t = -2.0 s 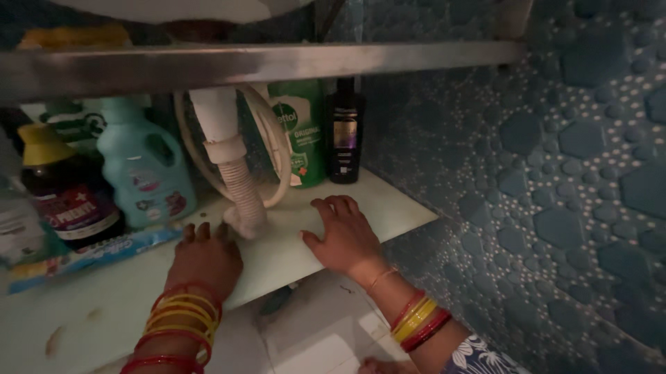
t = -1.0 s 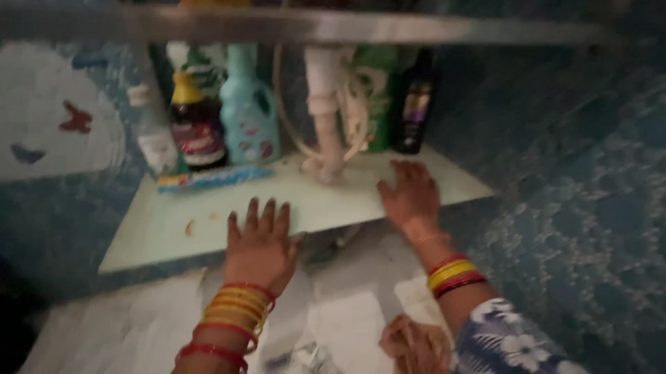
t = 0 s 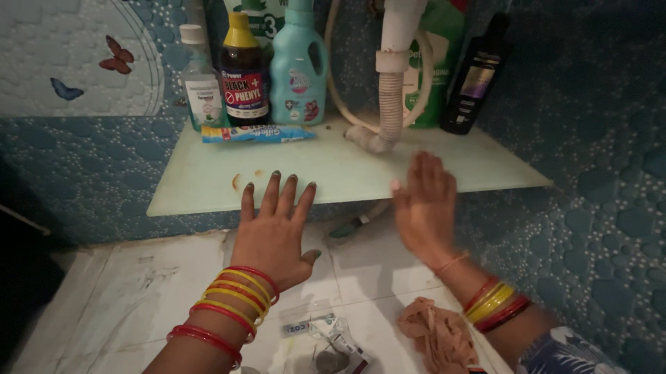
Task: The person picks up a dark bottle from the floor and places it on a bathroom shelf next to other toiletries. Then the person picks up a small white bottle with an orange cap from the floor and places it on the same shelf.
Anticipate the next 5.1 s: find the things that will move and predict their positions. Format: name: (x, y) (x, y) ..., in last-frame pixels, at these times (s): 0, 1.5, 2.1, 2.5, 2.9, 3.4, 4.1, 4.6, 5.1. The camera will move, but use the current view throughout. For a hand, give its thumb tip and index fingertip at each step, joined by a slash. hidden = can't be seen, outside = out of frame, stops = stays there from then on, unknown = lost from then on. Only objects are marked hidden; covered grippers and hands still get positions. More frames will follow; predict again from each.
left hand: (315, 256)/(312, 182) (267, 264)/(286, 201) (263, 274)/(287, 198) (204, 276)/(210, 202) (188, 287)/(197, 211) (180, 287)/(190, 212) (103, 296)/(117, 220) (68, 338)/(44, 283) outside
right hand: (395, 186)/(416, 153) (327, 223)/(329, 182) (330, 221)/(331, 182) (330, 218)/(330, 183) (328, 221)/(330, 184) (258, 244)/(253, 195) (187, 261)/(170, 205) (148, 283)/(117, 232) outside/(0, 369)

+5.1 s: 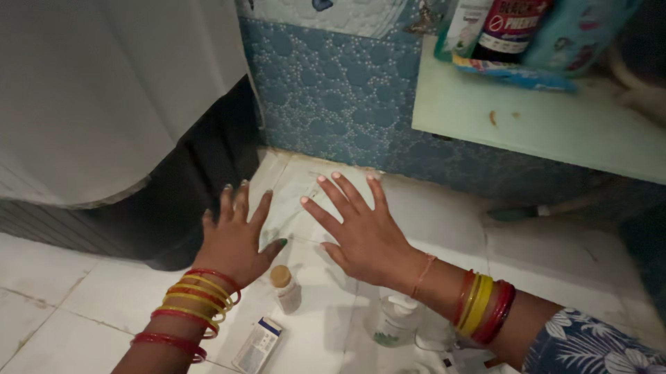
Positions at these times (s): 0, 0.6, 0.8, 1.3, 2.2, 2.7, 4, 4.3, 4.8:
small white Dant Kanti bottle with orange cap: (286, 290) (286, 290) (286, 290) (286, 290) (274, 299) (274, 298) (279, 282) stops
left hand: (282, 244)/(270, 189) (273, 314)/(269, 242) (269, 323)/(265, 248) (273, 330)/(259, 265) (282, 314)/(270, 279) (282, 315)/(271, 286) (289, 292)/(271, 269) (292, 293)/(272, 265) (278, 301)/(261, 262)
right hand: (325, 247)/(305, 199) (300, 296)/(273, 247) (297, 315)/(269, 269) (285, 329)/(269, 280) (286, 338)/(270, 286) (285, 337)/(270, 284) (288, 307)/(277, 265) (291, 305)/(279, 264) (289, 298)/(275, 259)

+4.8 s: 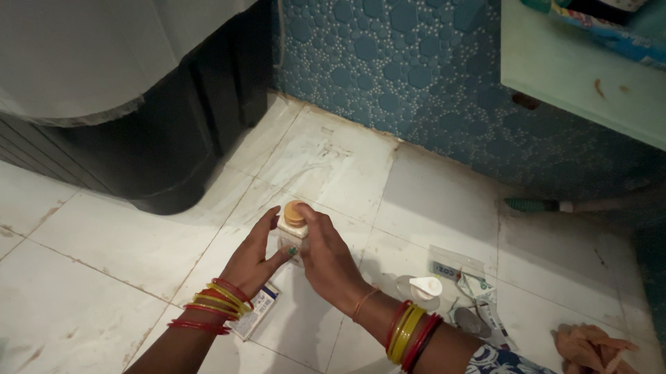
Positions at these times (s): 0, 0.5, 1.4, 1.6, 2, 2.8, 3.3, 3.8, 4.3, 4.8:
small white Dant Kanti bottle with orange cap: (292, 233) (295, 230) (301, 204) (310, 195) (333, 182) (399, 171) (523, 149) outside outside outside
left hand: (292, 250)/(276, 207) (293, 252)/(282, 214) (318, 249)/(288, 191) (324, 236)/(291, 182) (343, 235)/(304, 169) (387, 223)/(361, 143) (485, 226)/(470, 116) (586, 233)/(608, 171) outside outside
right hand: (307, 248)/(297, 204) (307, 243)/(305, 193) (302, 221)/(318, 162) (309, 212)/(326, 151) (327, 202)/(356, 135) (402, 181)/(419, 134) (552, 170)/(557, 96) (664, 233)/outside outside outside

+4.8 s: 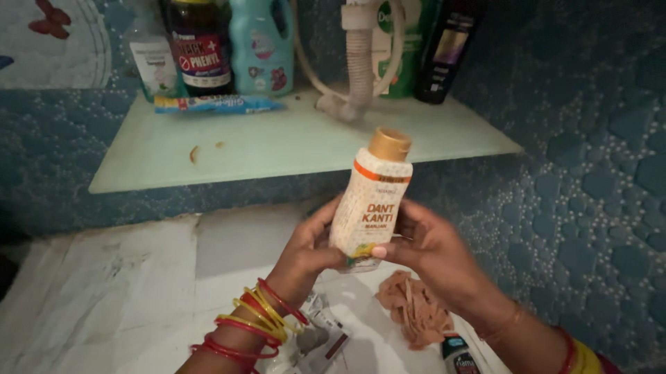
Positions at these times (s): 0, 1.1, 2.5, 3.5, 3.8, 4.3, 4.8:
small white Dant Kanti bottle with orange cap: (371, 204) (448, 134) (439, 102) (429, 99) (434, 93) (436, 94) (443, 90)
left hand: (341, 260)/(357, 194) (423, 182)/(415, 136) (411, 156)/(417, 101) (402, 152)/(409, 98) (410, 151)/(406, 87) (414, 149)/(403, 88) (433, 155)/(420, 76)
right hand: (377, 250)/(371, 201) (446, 168)/(441, 137) (436, 133)/(439, 103) (429, 138)/(439, 99) (433, 128)/(440, 94) (433, 128)/(442, 95) (438, 123)/(439, 97)

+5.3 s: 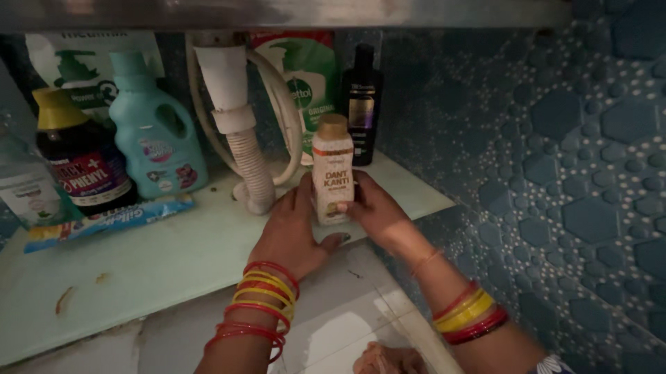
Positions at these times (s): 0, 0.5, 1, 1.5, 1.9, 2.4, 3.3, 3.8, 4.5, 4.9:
small white Dant Kanti bottle with orange cap: (333, 172) (340, 156) (342, 157) (342, 154) (340, 154) (337, 144) (334, 136) stops
left hand: (339, 241)/(306, 172) (345, 237)/(311, 176) (333, 216)/(314, 167) (329, 200)/(318, 172) (324, 205)/(318, 182) (324, 206)/(323, 181) (321, 208)/(321, 196) stops
right hand: (339, 205)/(339, 175) (346, 187)/(347, 166) (349, 186)/(354, 169) (348, 189)/(365, 177) (339, 188)/(356, 154) (338, 180)/(346, 149) (334, 181)/(334, 181) (342, 181)/(335, 170) (337, 187)/(330, 170) (338, 183)/(330, 166)

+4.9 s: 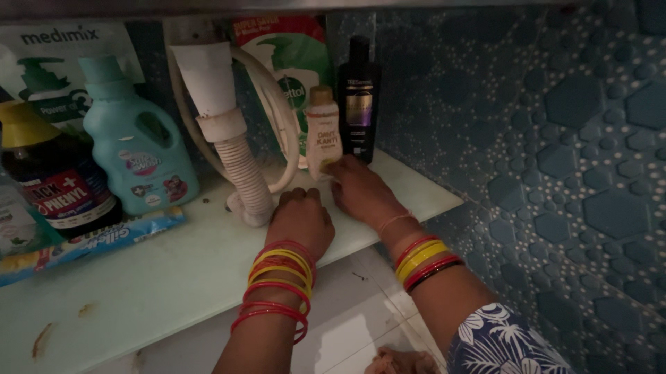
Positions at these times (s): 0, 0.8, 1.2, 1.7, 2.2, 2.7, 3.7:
left hand: (321, 213)/(314, 200) (323, 215)/(313, 204) (322, 214)/(314, 205) (321, 210)/(313, 202) (321, 209)/(326, 201) (322, 244)/(322, 220) (327, 249)/(320, 211)
right hand: (335, 187)/(325, 169) (340, 185)/(329, 166) (345, 185)/(330, 169) (355, 179)/(346, 170) (357, 185)/(352, 174) (359, 180)/(354, 172) (335, 209)/(348, 174)

